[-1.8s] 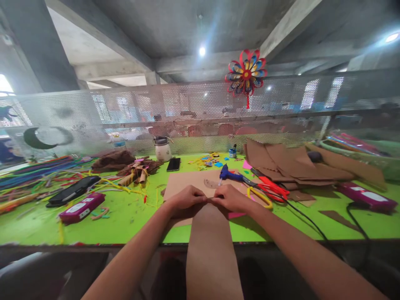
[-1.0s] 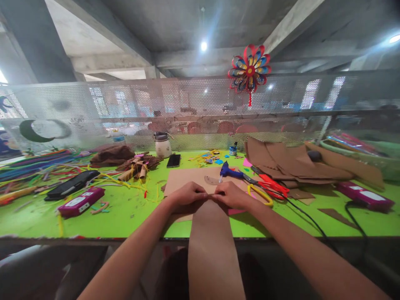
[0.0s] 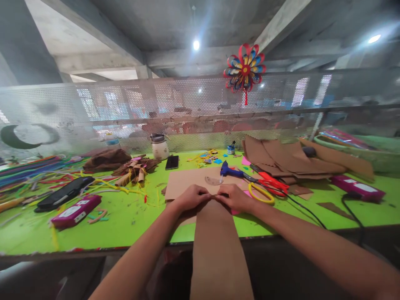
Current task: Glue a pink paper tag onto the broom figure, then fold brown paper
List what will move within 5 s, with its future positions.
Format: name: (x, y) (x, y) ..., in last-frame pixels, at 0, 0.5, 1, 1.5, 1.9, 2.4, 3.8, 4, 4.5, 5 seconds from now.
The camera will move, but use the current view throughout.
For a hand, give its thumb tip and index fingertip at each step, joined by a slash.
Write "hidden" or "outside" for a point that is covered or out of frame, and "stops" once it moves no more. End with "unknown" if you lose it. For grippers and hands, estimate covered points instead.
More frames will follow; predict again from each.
long brown paper strip: (217, 247) (216, 248) (213, 251) (214, 248) (222, 248) (223, 261) (223, 262) (223, 264) (217, 258) (218, 255)
left hand: (212, 196)/(210, 202) (212, 194)/(208, 200) (210, 193)/(208, 198) (209, 193)/(208, 199) (210, 194)/(205, 201) (208, 196)/(206, 199) (197, 199)/(204, 198) (196, 199)/(205, 198) (200, 199)/(203, 198) (199, 198)/(200, 198)

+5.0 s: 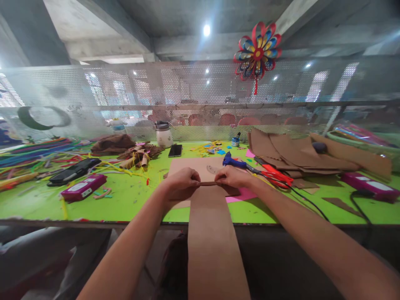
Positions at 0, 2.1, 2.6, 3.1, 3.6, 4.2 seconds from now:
long brown paper strip: (212, 238) (218, 222) (206, 237) (209, 242) (209, 243) (207, 233)
left hand: (197, 184)/(199, 185) (202, 184)/(202, 184) (198, 184)/(201, 184) (190, 187)/(198, 186) (195, 188)/(197, 187) (204, 174)/(200, 183)

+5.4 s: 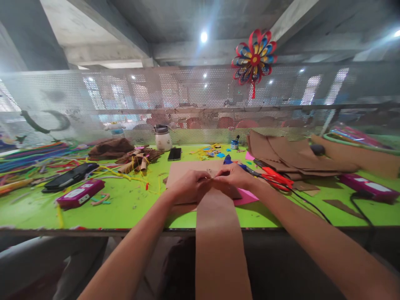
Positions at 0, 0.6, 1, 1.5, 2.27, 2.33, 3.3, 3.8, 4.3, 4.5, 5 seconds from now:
long brown paper strip: (219, 235) (235, 231) (234, 229) (236, 229) (219, 231) (217, 231) (220, 233) (251, 228) (278, 222) (232, 243) (223, 240)
left hand: (211, 183)/(212, 185) (211, 179)/(213, 183) (205, 181)/(202, 187) (205, 178)/(201, 186) (205, 177)/(205, 180) (206, 177)/(205, 180) (210, 179)/(212, 187) (201, 168)/(203, 174) (206, 187)/(207, 187) stops
right hand: (215, 180)/(216, 181) (218, 175)/(219, 176) (220, 172)/(221, 174) (222, 173)/(224, 175) (220, 175)/(225, 177) (220, 175)/(225, 177) (220, 186)/(214, 182) unknown

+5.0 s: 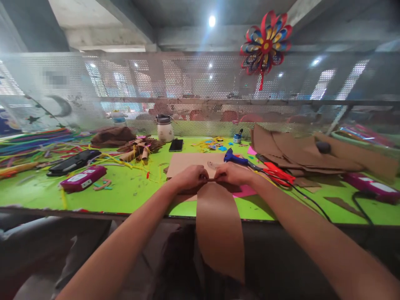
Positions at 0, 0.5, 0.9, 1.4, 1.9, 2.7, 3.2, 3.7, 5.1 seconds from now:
long brown paper strip: (220, 229) (220, 233) (221, 232) (221, 233) (224, 231) (242, 222) (237, 226) (234, 225) (222, 227)
right hand: (219, 180)/(215, 183) (224, 181)/(221, 181) (223, 180)/(222, 183) (227, 182)/(224, 183) (222, 178)/(221, 180) (222, 170)/(222, 174) (220, 172)/(217, 169) (218, 168)/(221, 177) (219, 176)/(216, 177)

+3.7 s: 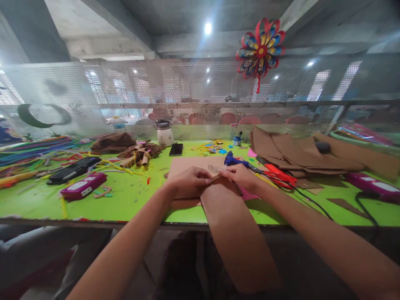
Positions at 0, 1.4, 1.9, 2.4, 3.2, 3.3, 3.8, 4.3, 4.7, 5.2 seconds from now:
long brown paper strip: (238, 230) (226, 233) (228, 232) (230, 230) (232, 221) (227, 220) (221, 225) (210, 239) (213, 240) (212, 241)
left hand: (214, 183)/(216, 186) (212, 181)/(214, 183) (212, 181)/(210, 185) (210, 180)/(207, 186) (217, 183)/(216, 188) (220, 187)/(220, 191) (212, 169)/(215, 176) (207, 186)/(207, 187) (204, 188)/(205, 188) (200, 188)/(204, 189)
right hand: (219, 171)/(222, 180) (220, 180)/(218, 180) (220, 178)/(222, 182) (225, 175)/(230, 180) (227, 189)/(217, 181) (227, 187)/(222, 185) (220, 184)/(220, 190) (215, 186)/(215, 187) (217, 187)/(217, 189) (220, 187)/(219, 189)

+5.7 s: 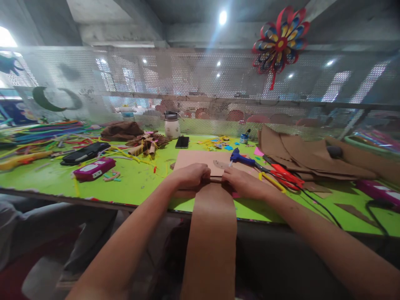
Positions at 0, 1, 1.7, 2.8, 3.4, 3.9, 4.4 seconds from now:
long brown paper strip: (213, 234) (228, 226) (228, 223) (230, 223) (230, 221) (238, 223) (236, 222)
left hand: (201, 182)/(207, 183) (217, 172)/(212, 180) (219, 175)/(219, 179) (216, 173)/(213, 179) (215, 172)/(214, 177) (218, 175)/(216, 178) (215, 174)/(211, 178)
right hand: (229, 191)/(226, 186) (227, 171)/(222, 173) (222, 172)/(223, 176) (227, 170)/(229, 174) (232, 167)/(234, 169) (226, 171)/(225, 172) (231, 165)/(232, 170)

